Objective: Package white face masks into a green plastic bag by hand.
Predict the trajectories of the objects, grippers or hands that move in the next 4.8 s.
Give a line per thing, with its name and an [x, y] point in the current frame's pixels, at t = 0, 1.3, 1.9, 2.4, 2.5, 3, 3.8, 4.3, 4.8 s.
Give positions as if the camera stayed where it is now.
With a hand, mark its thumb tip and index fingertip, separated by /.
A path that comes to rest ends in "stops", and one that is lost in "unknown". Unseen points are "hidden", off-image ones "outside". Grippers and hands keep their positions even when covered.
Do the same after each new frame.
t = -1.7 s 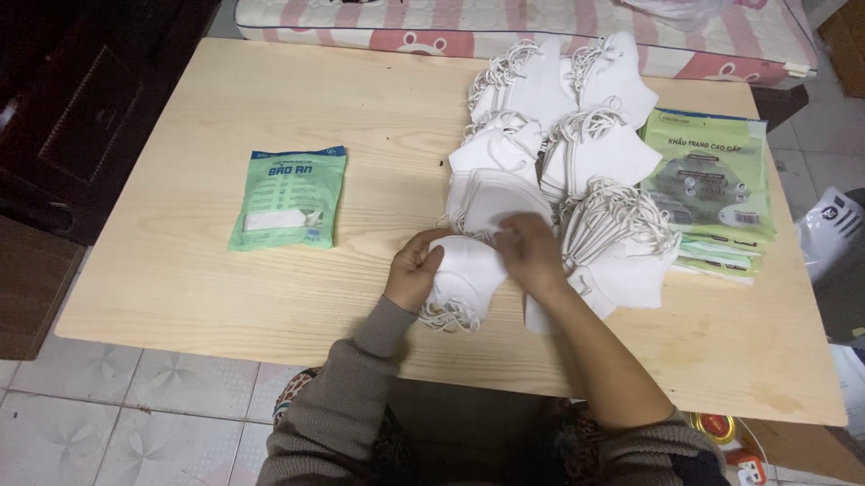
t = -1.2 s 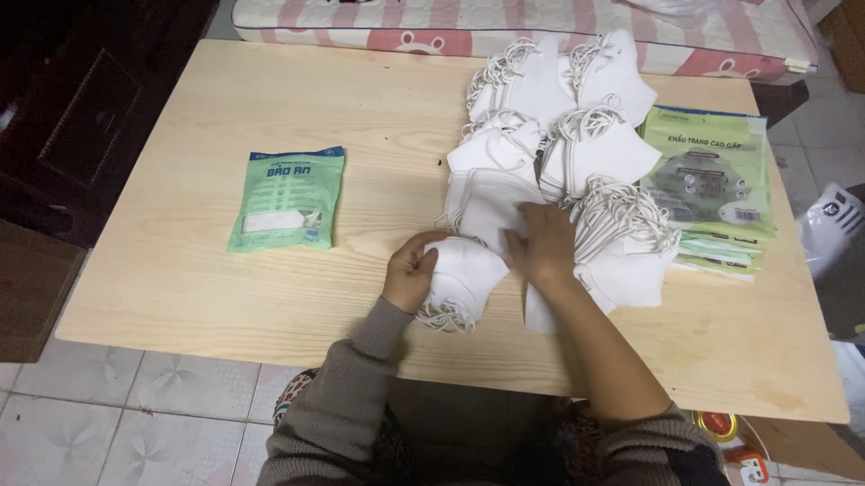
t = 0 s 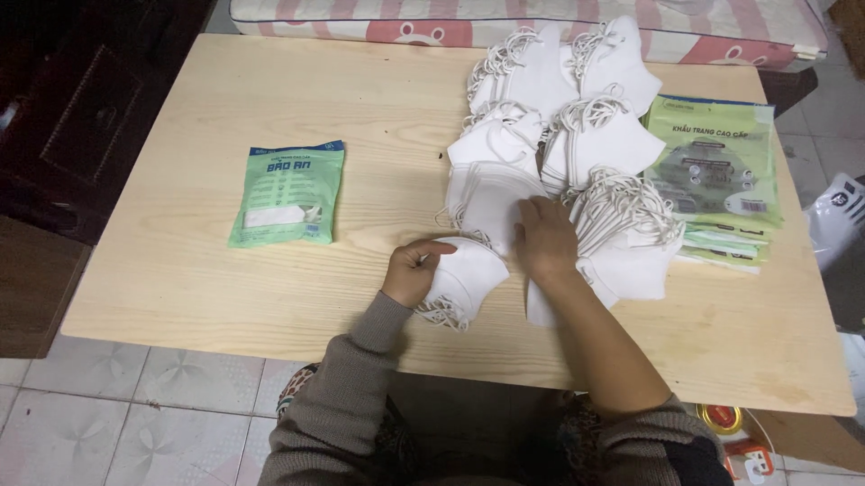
white face mask: [492, 216] [503, 203] [463, 272] hidden hidden hidden hidden hidden hidden
white face mask: hidden hidden hidden [493, 217] [492, 216] [496, 228] [461, 265] hidden hidden
white face mask: hidden hidden hidden hidden hidden hidden [492, 204] [491, 209] [464, 270]
left hand: [436, 253]/[453, 249] [440, 250]/[451, 239] [441, 242]/[444, 246] [439, 243]/[445, 247] [439, 242]/[445, 247] [430, 232]/[443, 233] stops
right hand: [520, 226]/[522, 203] [537, 203]/[542, 193] [508, 221]/[510, 211] [509, 228]/[521, 208] [510, 224]/[519, 216] [519, 217]/[526, 203] [506, 223]/[516, 202] [523, 202]/[522, 193] [480, 247]/[478, 240]

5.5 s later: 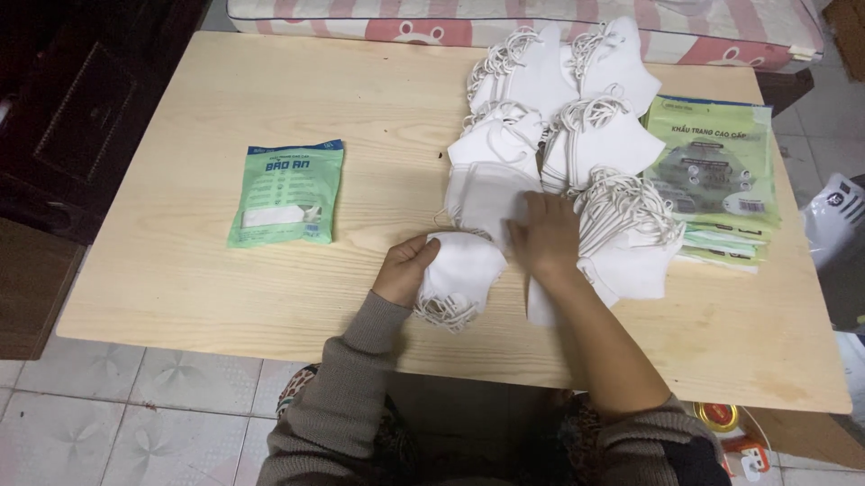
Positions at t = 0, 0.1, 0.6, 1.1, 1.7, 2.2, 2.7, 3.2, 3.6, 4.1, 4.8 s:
white face mask: [488, 205] [488, 205] [504, 202] [462, 262] [456, 272] [461, 273] hidden hidden hidden hidden hidden
white face mask: hidden hidden hidden hidden hidden hidden hidden [485, 197] [507, 213] [462, 275] hidden
left hand: [440, 237]/[450, 236] [440, 238]/[449, 237] [438, 238]/[446, 237] [424, 229]/[437, 232] [437, 232]/[450, 241] [441, 234]/[449, 248] [449, 263]/[445, 219] [438, 258]/[456, 253] [442, 257]/[452, 249] [441, 242]/[445, 245] [421, 229]/[431, 220]
right hand: [511, 225]/[526, 196] [507, 227]/[525, 196] [539, 195]/[545, 189] [485, 237]/[489, 227] [468, 257]/[476, 233] [478, 252]/[482, 241] [482, 237]/[485, 224] [511, 200]/[524, 174] [534, 206]/[541, 198] [473, 255]/[477, 243] [518, 193]/[521, 184]

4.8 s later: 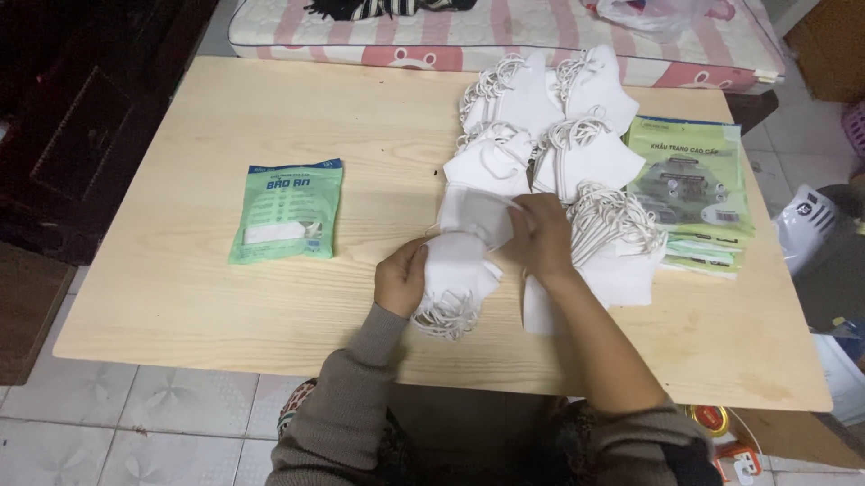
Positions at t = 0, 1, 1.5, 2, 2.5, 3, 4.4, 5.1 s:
stack of white face masks: [454, 278] [469, 290] [463, 290] [466, 301] [450, 284] [445, 297] [456, 288] [455, 285]
white face mask: [484, 219] [472, 286] [465, 285] [469, 300] hidden hidden hidden hidden
white face mask: hidden hidden hidden hidden [458, 221] [484, 232] [459, 282] hidden
white face mask: hidden hidden hidden hidden hidden hidden [459, 219] [459, 278]
left hand: [420, 244]/[430, 235] [443, 251]/[454, 255] [440, 256]/[451, 263] [451, 263]/[457, 269] [419, 251]/[427, 243] [420, 264]/[437, 257] [435, 257]/[438, 251] [423, 247]/[437, 252]
right hand: [512, 209]/[514, 200] [487, 262]/[486, 245] [480, 262]/[472, 260] [468, 270]/[470, 259] [476, 223]/[486, 203] [516, 212]/[524, 204] [483, 217]/[486, 210] [480, 254]/[481, 249]

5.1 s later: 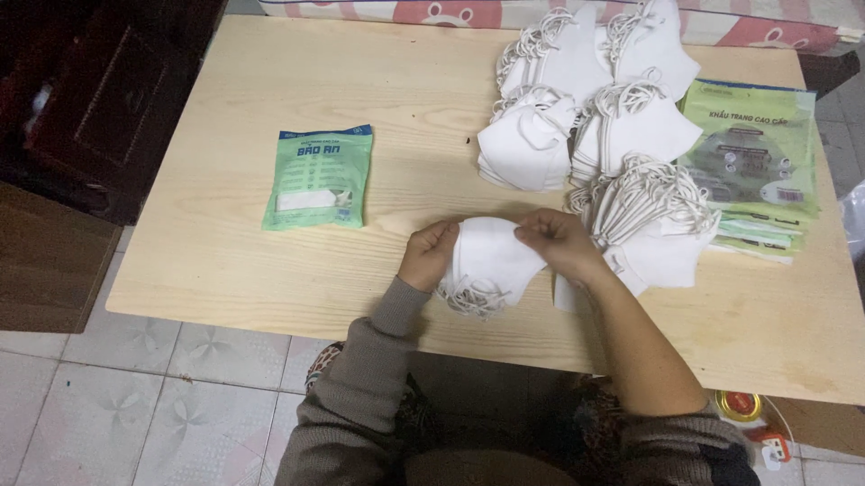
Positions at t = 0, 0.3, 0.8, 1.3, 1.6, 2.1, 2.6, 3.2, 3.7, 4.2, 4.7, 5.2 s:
stack of white face masks: [488, 262] [490, 263] [477, 263] [507, 194] [543, 178] stops
small bunch of white face masks: hidden hidden [432, 209] [456, 235] [485, 260] [487, 259] [491, 264] [489, 260] [489, 256] [486, 247] [491, 249] [494, 259]
white face mask: hidden hidden hidden hidden hidden [517, 205] [495, 265] hidden hidden hidden hidden hidden
white face mask: hidden hidden hidden hidden hidden hidden hidden hidden [522, 208] [561, 185] [495, 252] hidden
left hand: [456, 222]/[471, 227] [468, 230]/[473, 229] [386, 201]/[392, 195] [421, 210]/[428, 205] [467, 232]/[472, 226] [472, 236]/[476, 228] [459, 229]/[472, 224] [472, 234]/[480, 224] [468, 234]/[474, 223] [449, 228]/[457, 219] [452, 220]/[464, 216] [478, 238]/[480, 228]
right hand: [516, 231]/[517, 225] [511, 232]/[511, 229] [476, 278]/[492, 221] [524, 208]/[544, 152] [528, 208]/[538, 172] [535, 204]/[541, 195] [511, 251]/[515, 242] [534, 214]/[543, 192] [542, 210]/[550, 202] [583, 193]/[595, 187] [508, 246]/[515, 238] [545, 209]/[556, 185]

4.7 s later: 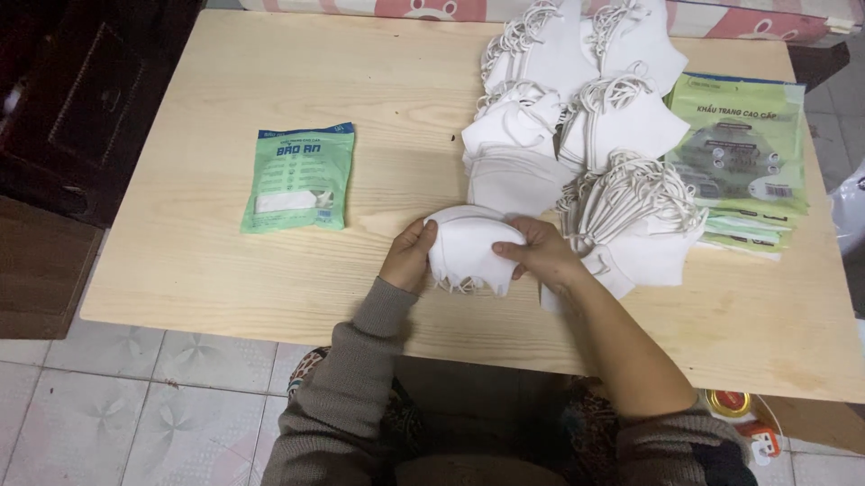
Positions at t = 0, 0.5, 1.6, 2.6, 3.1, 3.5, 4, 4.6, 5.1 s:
small bunch of white face masks: [472, 248] [475, 258] [453, 251] [469, 255] stops
white face mask: hidden [502, 196] [493, 228] [470, 255] hidden hidden hidden hidden hidden
white face mask: hidden hidden hidden [498, 202] [478, 245] [465, 254] hidden hidden hidden
white face mask: hidden hidden hidden hidden hidden hidden [500, 199] [476, 248] hidden
left hand: [432, 219]/[445, 215] [457, 238]/[460, 227] [439, 224]/[446, 215] [447, 234]/[449, 215] [437, 226]/[443, 214] [451, 225]/[452, 210] [451, 232]/[453, 211] [436, 222]/[446, 213] [452, 231]/[454, 210]
right hand: [488, 246]/[496, 237] [525, 208]/[536, 183] [519, 215]/[522, 209] [512, 212]/[525, 202] [490, 243]/[501, 230] [482, 241]/[490, 228] [517, 208]/[526, 196] [499, 233]/[502, 233] [519, 206]/[536, 181]

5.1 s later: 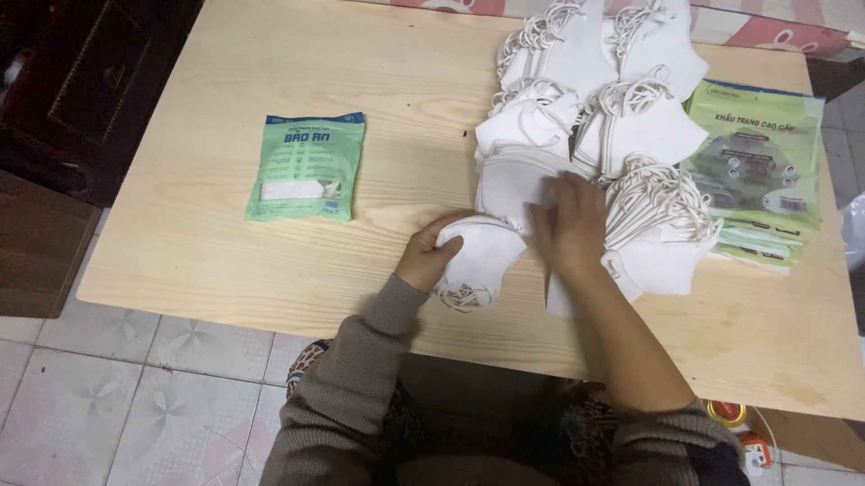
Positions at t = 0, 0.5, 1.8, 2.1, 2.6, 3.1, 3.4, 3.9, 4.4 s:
white face mask: hidden [513, 193] [479, 251] hidden hidden hidden hidden hidden hidden
white face mask: hidden hidden hidden hidden [512, 185] [539, 166] [504, 223] [479, 257] hidden
right hand: [533, 208]/[552, 183] [537, 209]/[554, 179] [515, 233]/[513, 229] [531, 207]/[545, 185] [541, 199]/[543, 189] [575, 175]/[575, 164] [548, 201]/[544, 196] [511, 233]/[511, 225] [525, 214]/[540, 204]

